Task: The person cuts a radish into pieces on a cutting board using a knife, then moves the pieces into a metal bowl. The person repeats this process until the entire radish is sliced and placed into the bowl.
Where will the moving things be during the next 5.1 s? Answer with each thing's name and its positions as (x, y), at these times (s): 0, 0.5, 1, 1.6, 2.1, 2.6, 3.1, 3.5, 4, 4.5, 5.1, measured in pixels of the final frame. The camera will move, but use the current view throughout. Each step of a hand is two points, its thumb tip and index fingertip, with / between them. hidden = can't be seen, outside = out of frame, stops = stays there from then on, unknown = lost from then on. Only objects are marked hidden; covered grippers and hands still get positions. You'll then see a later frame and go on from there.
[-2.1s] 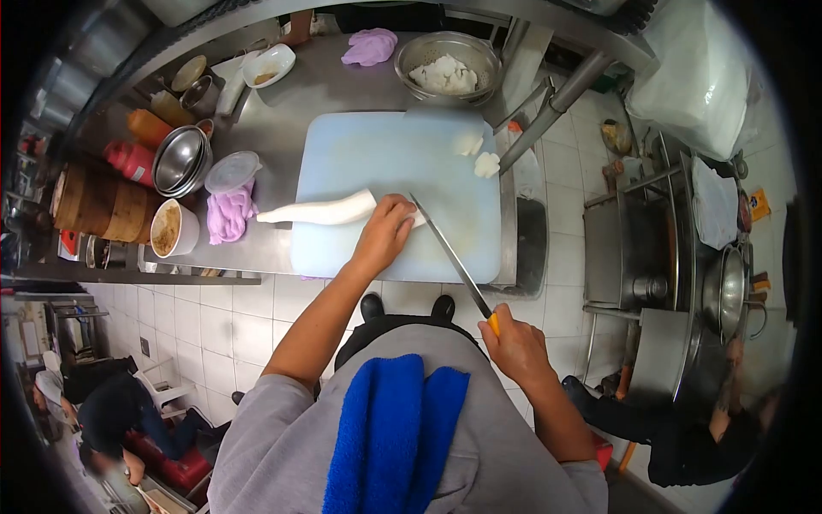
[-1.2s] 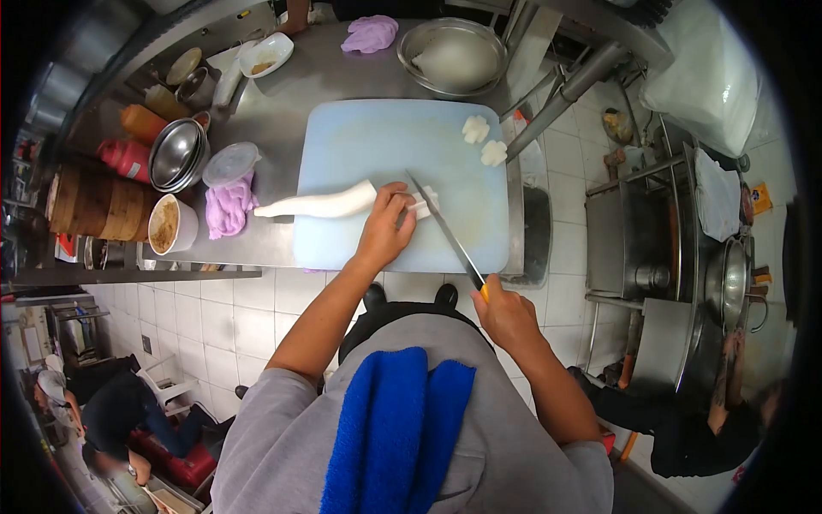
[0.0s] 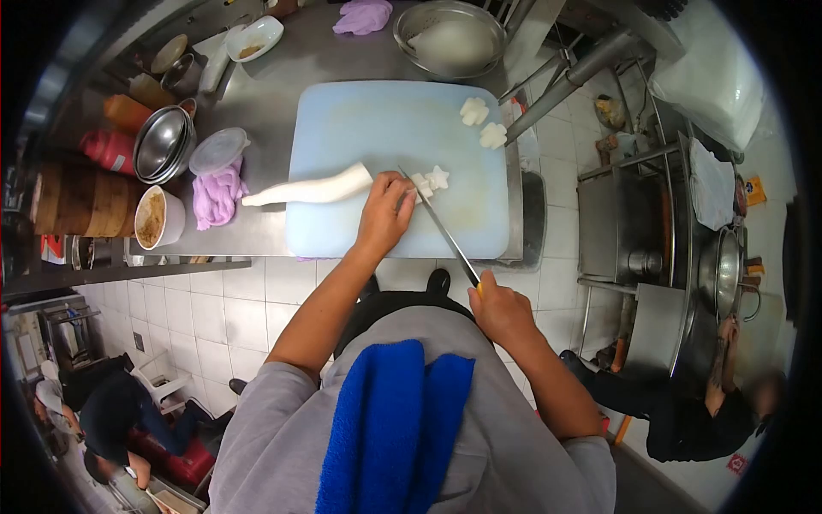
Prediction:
knife with yellow handle: (451, 242) (482, 274) (501, 193) (503, 279) (493, 269) (478, 258) (476, 271) (472, 267) (447, 239) (460, 245) (463, 270)
notched radish chunk: (423, 185) (435, 181) (458, 66) hidden hidden hidden hidden hidden hidden hidden hidden
notched radish chunk: (474, 112) (474, 112) (474, 112) (477, 111) (421, 195) (423, 199) (425, 204) (425, 204) (424, 202) (426, 202) (421, 207)
left hand: (413, 198)/(410, 188) (425, 199)/(438, 163) (458, 84)/(457, 48) (464, 124)/(489, 111) (427, 207)/(421, 181) (422, 214)/(420, 200) (423, 217)/(425, 203) (422, 217)/(424, 202) (420, 216)/(418, 199) stops
right hand: (471, 291)/(486, 286) (484, 300)/(485, 306) (505, 222)/(514, 230) (505, 316)/(512, 326) (500, 308)/(511, 310) (495, 319)/(514, 312) (499, 331)/(517, 328) (496, 331)/(512, 327) (467, 292)/(482, 289) (481, 308)/(499, 305) (488, 331)/(505, 329)

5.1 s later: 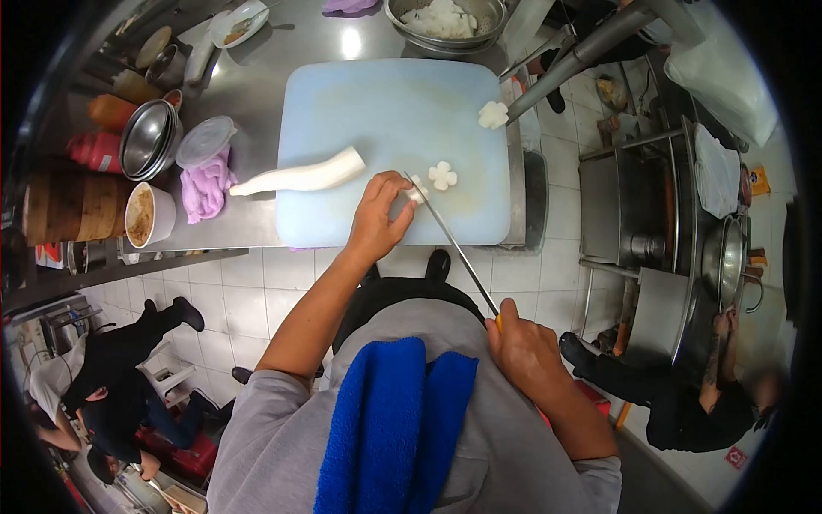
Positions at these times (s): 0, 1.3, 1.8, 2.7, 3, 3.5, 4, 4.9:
knife with yellow handle: (462, 258) (489, 271) (506, 182) (500, 274) (481, 261) (473, 248) (473, 250) (451, 223)
notched radish chunk: (417, 191) (443, 183) (474, 22) hidden hidden hidden hidden hidden
notched radish chunk: (493, 114) (493, 114) (493, 114) (460, 118) (417, 183) stops
left hand: (413, 204)/(410, 186) (440, 203)/(447, 160) (478, 38)/(461, 4) (456, 130)/(456, 102) (414, 201)/(412, 179) stops
right hand: (489, 324)/(507, 321) (494, 304)/(495, 312) (509, 222)/(516, 230) (501, 312)/(509, 319) (491, 302)/(503, 298) (494, 310)/(513, 304) (502, 316)/(520, 311) (479, 281)/(495, 276)

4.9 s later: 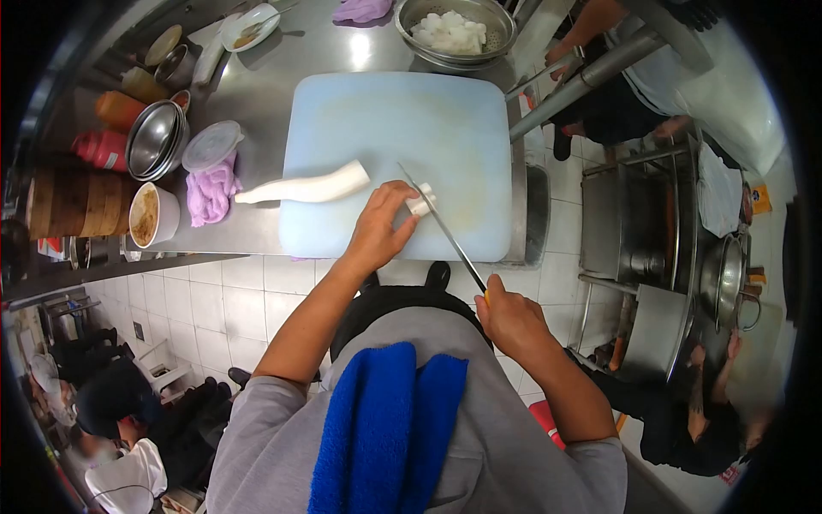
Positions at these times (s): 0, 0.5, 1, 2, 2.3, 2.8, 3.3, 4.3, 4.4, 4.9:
knife with yellow handle: (452, 240) (456, 240) (466, 268) (452, 246) (496, 272) (499, 215) (492, 259) (516, 207) (497, 203) (329, 244)
long peeled white radish: (307, 190) (307, 190) (307, 190) (307, 190) (307, 190) (307, 190) (302, 191) (363, 190) (361, 187) (348, 198)
notched radish chunk: (420, 199) (423, 198) (418, 203) (426, 197) (439, 196) (457, 111) hidden hidden hidden hidden
left hand: (414, 218)/(416, 195) (412, 218)/(408, 200) (413, 217)/(409, 199) (415, 220)/(409, 192) (441, 219)/(445, 181) (464, 121)/(454, 92) (341, 202)/(335, 165) (390, 213)/(398, 185) (396, 206)/(401, 169) (324, 248)/(335, 200)
right hand: (477, 298)/(493, 294) (479, 302)/(498, 300) (493, 335)/(511, 332) (473, 292)/(486, 286) (504, 305)/(504, 313) (504, 244)/(509, 253) (498, 297)/(503, 298) (516, 266)/(516, 261) (514, 261)/(518, 256) (425, 274)/(418, 259)

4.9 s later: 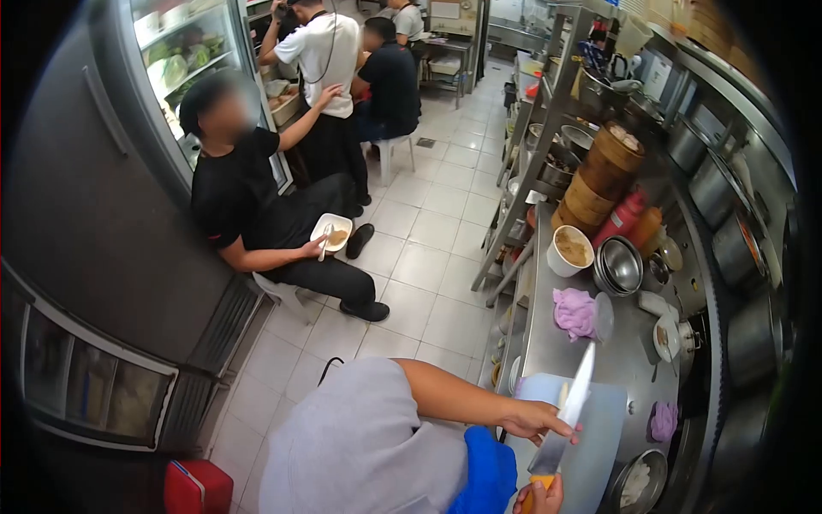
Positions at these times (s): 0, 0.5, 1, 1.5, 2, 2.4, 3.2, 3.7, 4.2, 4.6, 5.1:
knife with yellow handle: (563, 429) (519, 445) (561, 444) (569, 449) (546, 480) (498, 503) (493, 510) (518, 502) (511, 503) (511, 504) (529, 493)
long peeled white radish: (560, 414) (560, 414) (560, 414) (560, 414) (560, 414) (560, 414) (558, 437) (560, 440) (562, 438) stops
left hand: (570, 432)/(578, 431) (507, 341)/(525, 348) (426, 372)/(424, 366) (514, 345)/(509, 339) (632, 387)/(647, 384) (632, 412)/(634, 413) (542, 464)/(559, 465) (548, 466)/(562, 470) stops
right hand: (534, 482)/(538, 478) (515, 495)/(515, 497) (539, 486)/(541, 483) (545, 481)/(545, 479) (522, 493)/(519, 496) (475, 500)/(469, 504) outside (479, 513)/outside outside outside (493, 511)/outside

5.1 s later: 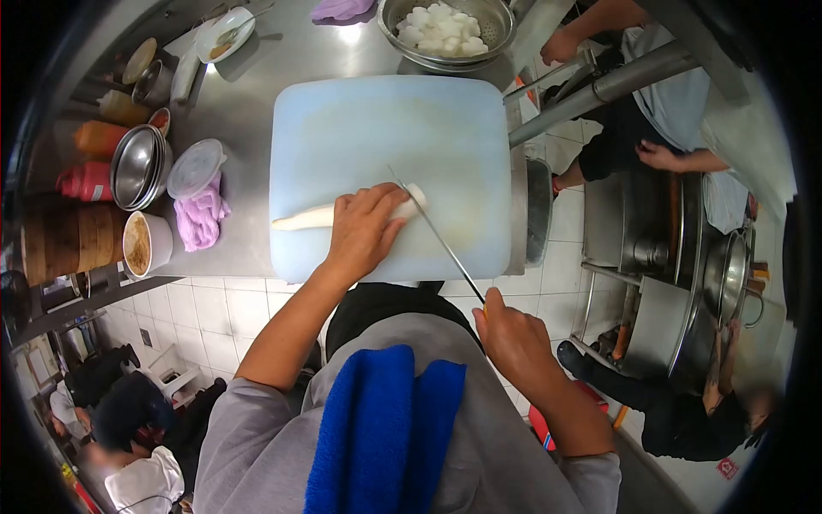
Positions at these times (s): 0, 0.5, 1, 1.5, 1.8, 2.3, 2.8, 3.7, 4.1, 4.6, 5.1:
knife with yellow handle: (448, 251) (443, 239) (453, 277) (436, 259) (433, 248) (442, 278) (423, 256) (494, 296) (477, 299) (464, 255) (461, 267)
long peeled white radish: (349, 213) (346, 214) (344, 214) (339, 214) (340, 213) (337, 214) (335, 214) (344, 230) (339, 238) (358, 206) (356, 207)
bunch of round radish slices: hidden hidden (413, 198) (413, 198) (413, 198) (413, 198) (413, 198) (461, 24) (462, 21) hidden hidden
left hand: (400, 220)/(406, 195) (391, 222)/(395, 202) (393, 222)/(397, 201) (392, 225)/(397, 203) (382, 221)/(389, 203) (382, 222)/(390, 204) (382, 224)/(391, 207) (486, 51)/(446, 3) (365, 245)/(379, 214) (389, 205)/(396, 183) (388, 204)/(399, 184)
right hand: (477, 315)/(493, 312) (467, 306)/(487, 304) (477, 347)/(497, 346) (458, 322)/(474, 321) (452, 305)/(469, 303) (464, 347)/(484, 348) (442, 321)/(460, 319) (486, 344)/(496, 342) (481, 344)/(495, 337) (479, 320)/(499, 311) (482, 331)/(501, 328)

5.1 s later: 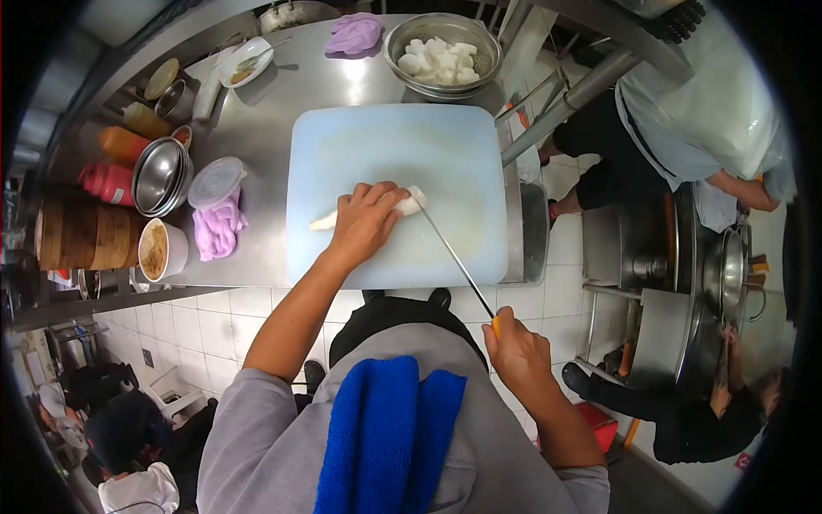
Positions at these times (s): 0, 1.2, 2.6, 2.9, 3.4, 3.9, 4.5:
knife with yellow handle: (462, 269) (447, 268) (428, 259) (419, 241) (423, 269) (408, 242) (398, 249)
long peeled white radish: (367, 213) (357, 218) (347, 219) (346, 219) (342, 222) (336, 222) (335, 225)
left hand: (395, 214)/(405, 196) (387, 216)/(395, 196) (375, 217)/(384, 200) (374, 219)/(378, 203) (368, 221)/(374, 203) (361, 224)/(364, 205) (361, 226)/(364, 207)
right hand: (485, 328)/(502, 324) (469, 333)/(487, 330) (449, 316)/(463, 313) (441, 298)/(456, 291) (445, 329)/(460, 327) (430, 299)/(446, 293) (422, 306)/(435, 300)

